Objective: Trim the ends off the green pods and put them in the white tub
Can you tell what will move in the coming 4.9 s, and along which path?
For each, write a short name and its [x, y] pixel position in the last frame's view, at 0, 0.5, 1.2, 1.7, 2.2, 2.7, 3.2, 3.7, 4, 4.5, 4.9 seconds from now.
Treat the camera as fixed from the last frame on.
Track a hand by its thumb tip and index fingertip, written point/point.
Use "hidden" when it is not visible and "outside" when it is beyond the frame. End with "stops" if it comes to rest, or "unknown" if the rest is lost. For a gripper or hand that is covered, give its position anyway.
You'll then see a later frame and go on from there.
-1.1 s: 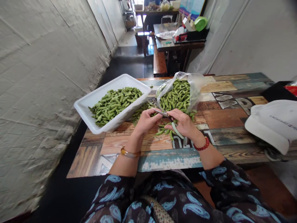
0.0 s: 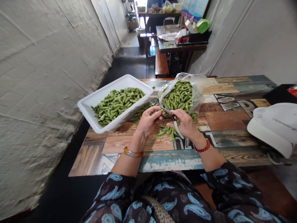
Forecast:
scissors with pale green handles: [172, 116] [173, 116] [173, 117] [184, 109] [182, 109] [179, 112] [172, 116] stops
left hand: [164, 112]/[161, 110] [168, 114]/[165, 114] [168, 115]/[165, 113] [164, 111]/[163, 111] [177, 122]/[179, 122] [165, 110]/[162, 111] [166, 112]/[166, 113] [165, 113]/[165, 115] [165, 113]/[161, 114] [164, 111]/[163, 109] [165, 112]/[163, 111]
right hand: [167, 125]/[169, 112] [168, 123]/[169, 111] [167, 125]/[167, 114] [176, 114]/[178, 105] [176, 113]/[177, 104] [172, 117]/[175, 107] [168, 124]/[168, 113] [168, 125]/[168, 116] [168, 123]/[169, 115] stops

